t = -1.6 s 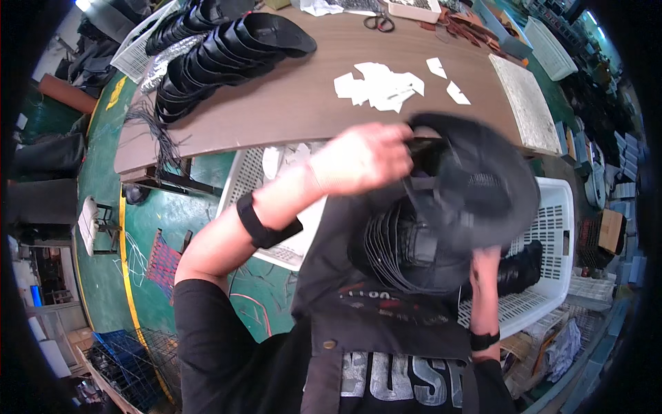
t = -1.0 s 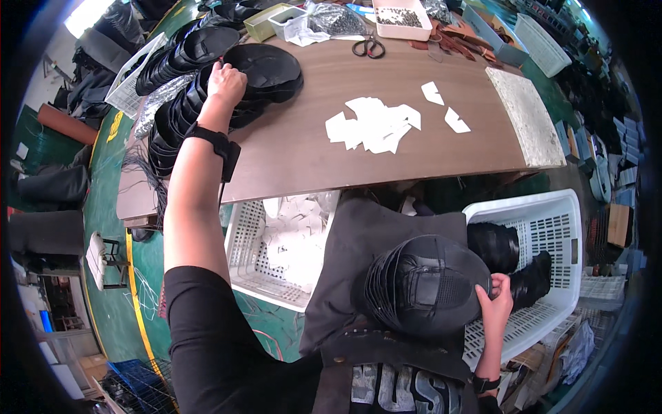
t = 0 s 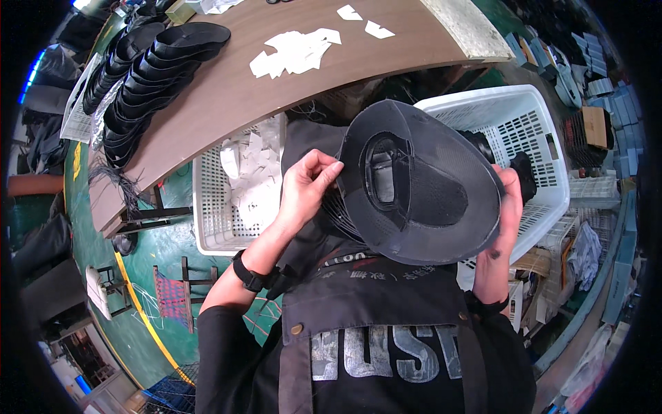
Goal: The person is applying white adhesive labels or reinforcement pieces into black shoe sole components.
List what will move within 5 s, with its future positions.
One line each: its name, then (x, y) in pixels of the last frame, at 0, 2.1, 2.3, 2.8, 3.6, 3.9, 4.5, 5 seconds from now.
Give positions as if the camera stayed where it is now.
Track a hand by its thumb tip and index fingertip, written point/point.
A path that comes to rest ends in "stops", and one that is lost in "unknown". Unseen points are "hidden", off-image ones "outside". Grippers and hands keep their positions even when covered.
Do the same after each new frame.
black shoe upper: (419, 182) (436, 213) (430, 226) (442, 230) (446, 242) (446, 239) (459, 234) (451, 177)
white reinforcement piece: hidden (385, 156) (381, 173) (376, 188) (386, 188) (389, 188) hidden hidden
left hand: (340, 167)/(336, 168) (380, 153)/(370, 154) (377, 165)/(366, 162) (379, 185)/(364, 186) (391, 202)/(377, 187) (386, 200)/(373, 199) (387, 190)/(377, 183) (360, 145)/(366, 135)
right hand: (496, 188)/(495, 186) (402, 161)/(403, 161) (396, 173)/(398, 172) (395, 185)/(399, 179) (395, 196)/(400, 192) (400, 187)/(404, 182) (401, 178)/(397, 169) (425, 158)/(421, 145)

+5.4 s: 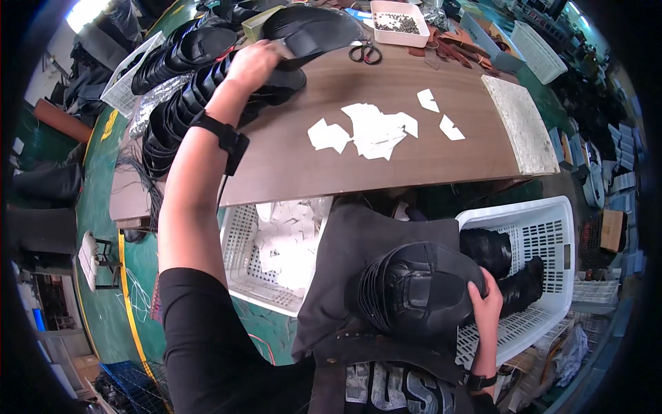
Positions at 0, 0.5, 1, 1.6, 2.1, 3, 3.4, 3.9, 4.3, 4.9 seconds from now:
black shoe upper: (308, 31) (280, 77) stops
black shoe upper: (432, 288) (447, 290) (468, 336) (466, 350) (474, 324) (491, 337) (487, 338) (463, 347) (450, 358) (451, 367)
white reinforcement piece: (320, 136) (320, 136) (320, 136) (320, 136) (325, 129) (325, 121) (325, 117) (437, 293) (423, 302) (411, 316)
left hand: (270, 62)/(272, 60) (291, 115)/(299, 110) (405, 264)/(406, 263) (414, 295)/(409, 291) (328, 148)/(341, 133) (341, 133)/(336, 131) (324, 113)/(313, 117) (432, 283)/(420, 277) (422, 292)/(415, 285) (419, 304)/(409, 303)
right hand: (471, 286)/(481, 272) (493, 286)/(497, 282) (525, 331)/(515, 315) (436, 304)/(434, 294) (440, 294)/(441, 287) (453, 293)/(458, 285) (457, 291)/(459, 286) (442, 291)/(441, 293) (433, 297)/(434, 299) (432, 309)/(435, 305)

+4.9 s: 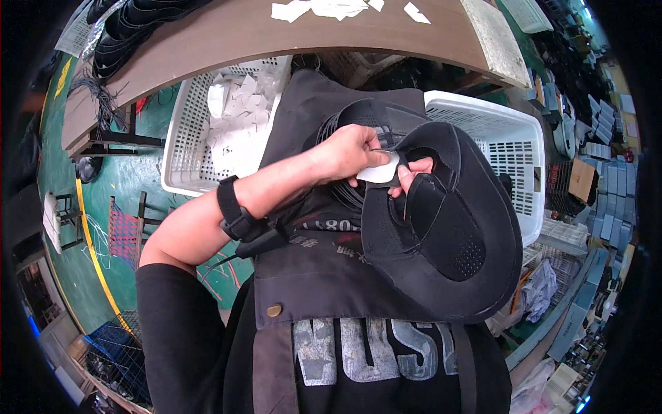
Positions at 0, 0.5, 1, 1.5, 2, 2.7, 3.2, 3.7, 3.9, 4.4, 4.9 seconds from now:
black shoe upper: (443, 221) (440, 228) (439, 223) (443, 222) (462, 186) outside outside stops
black shoe upper: (378, 116) (378, 116) (378, 116) (378, 116) (378, 116) (378, 116) (395, 113) (429, 134) (428, 147) (440, 200) (453, 186)
white reinforcement piece: (380, 168) (377, 176) (390, 162) (404, 143) outside outside hidden hidden hidden hidden hidden
left hand: (388, 160)/(375, 160) (378, 170)/(368, 159) (394, 164)/(382, 149) (387, 166)/(372, 160) (393, 151)/(417, 141) outside outside (346, 138)/(339, 114) (340, 129)/(335, 129) (378, 139)/(377, 140) (375, 124)/(373, 118)
right hand: (402, 169)/(405, 167) (402, 169)/(405, 164) (405, 159)/(411, 156) (409, 151)/(409, 145) (420, 140)/(419, 118) (441, 130)/(447, 117) (447, 151)/(457, 151) (481, 161)/(484, 163) (489, 164)/(468, 145) (374, 159)/(376, 149) (399, 151)/(398, 148)

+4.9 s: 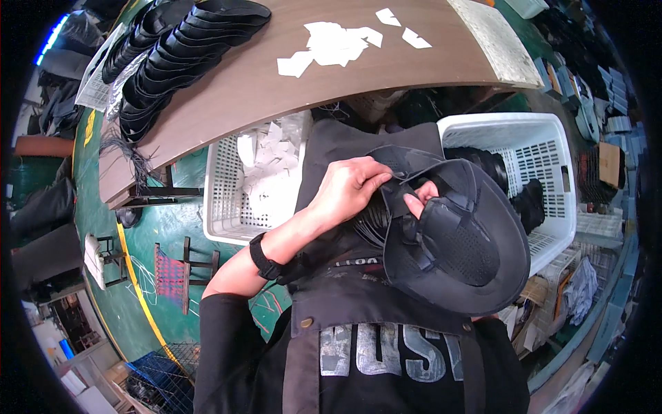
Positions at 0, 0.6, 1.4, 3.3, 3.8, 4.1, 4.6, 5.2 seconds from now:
black shoe upper: (456, 236) (465, 214) (462, 226) (469, 246) (463, 245) (462, 242) (458, 244) (449, 157)
white reinforcement piece: (289, 67) (288, 70) (403, 185) (408, 215) (409, 207) (409, 203) (408, 192) hidden
left hand: (387, 178)/(386, 171) (284, 79)/(286, 65) (399, 182)/(384, 179) (414, 202)/(403, 196) (416, 201)/(409, 196) (411, 212)/(399, 203) (416, 217)/(426, 191) (384, 131)/(392, 124)
right hand: (415, 195)/(416, 190) (428, 187)/(428, 185) (432, 193)/(433, 188) (428, 210)/(426, 220) (421, 212)/(422, 210) (417, 206)/(415, 207) (434, 182)/(426, 176) (448, 161)/(443, 152)

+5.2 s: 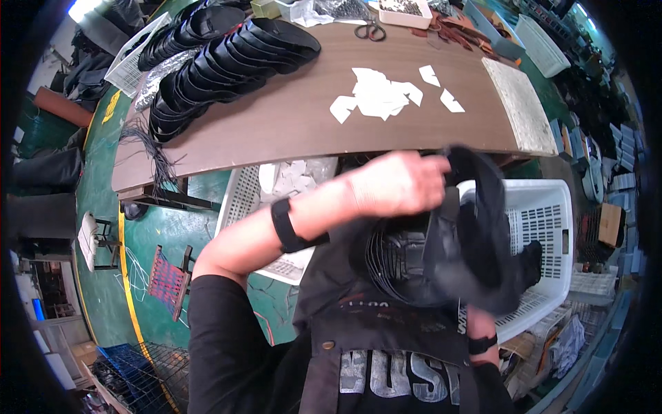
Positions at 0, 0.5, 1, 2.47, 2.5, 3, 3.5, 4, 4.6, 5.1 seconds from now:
black shoe upper: (474, 230) (302, 20) (291, 42) (291, 43) (291, 43) (291, 43) (291, 43) (291, 43) hidden hidden
black shoe upper: (414, 257) (414, 257) (432, 254) (469, 290) (469, 289) (468, 286) (463, 293) (449, 301) (453, 306) (460, 316)
white reinforcement piece: (341, 109) (341, 109) (341, 109) (341, 109) (341, 109) (344, 143) (433, 254) (405, 264) (407, 270) (413, 277)
left hand: (420, 197)/(428, 191) (275, 31)/(274, 32) (280, 50)/(290, 44) (392, 176)/(389, 164) (381, 155)/(375, 141) (333, 151)/(336, 143) (426, 250)/(416, 245) (417, 260)/(407, 252) (418, 267)/(400, 265) (427, 269)/(407, 275)
right hand: (466, 226)/(462, 217) (466, 258)/(473, 246) (477, 257)/(484, 255) (443, 254)/(441, 248) (443, 253)/(441, 248) (447, 248)/(446, 243) (449, 257)/(449, 251) (443, 263)/(444, 258) (441, 266)/(443, 263) (439, 271)/(441, 268)

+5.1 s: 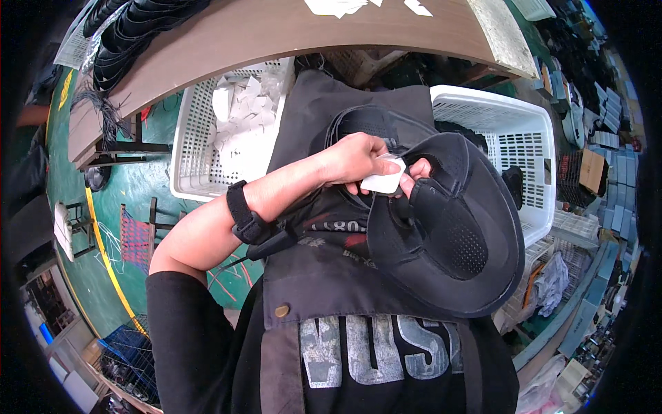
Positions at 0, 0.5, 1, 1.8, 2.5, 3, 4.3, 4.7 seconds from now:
black shoe upper: (447, 225) (455, 228) (458, 231) (451, 226) (446, 227) (478, 214) outside outside
white reinforcement piece: (384, 176) (390, 178) (397, 181) (395, 179) (387, 163) hidden hidden hidden
left hand: (400, 167)/(378, 177) (403, 171)/(379, 173) (402, 170)/(388, 161) (397, 186)/(391, 173) (383, 181)/(374, 174) (385, 152)/(398, 138) outside (312, 72)/(324, 63)
right hand: (415, 172)/(417, 169) (414, 173)/(417, 171) (419, 176)/(420, 175) (408, 183)/(407, 182) (407, 171)/(404, 165) (428, 162)/(425, 151) (437, 163)/(448, 151) (441, 166)/(451, 167)

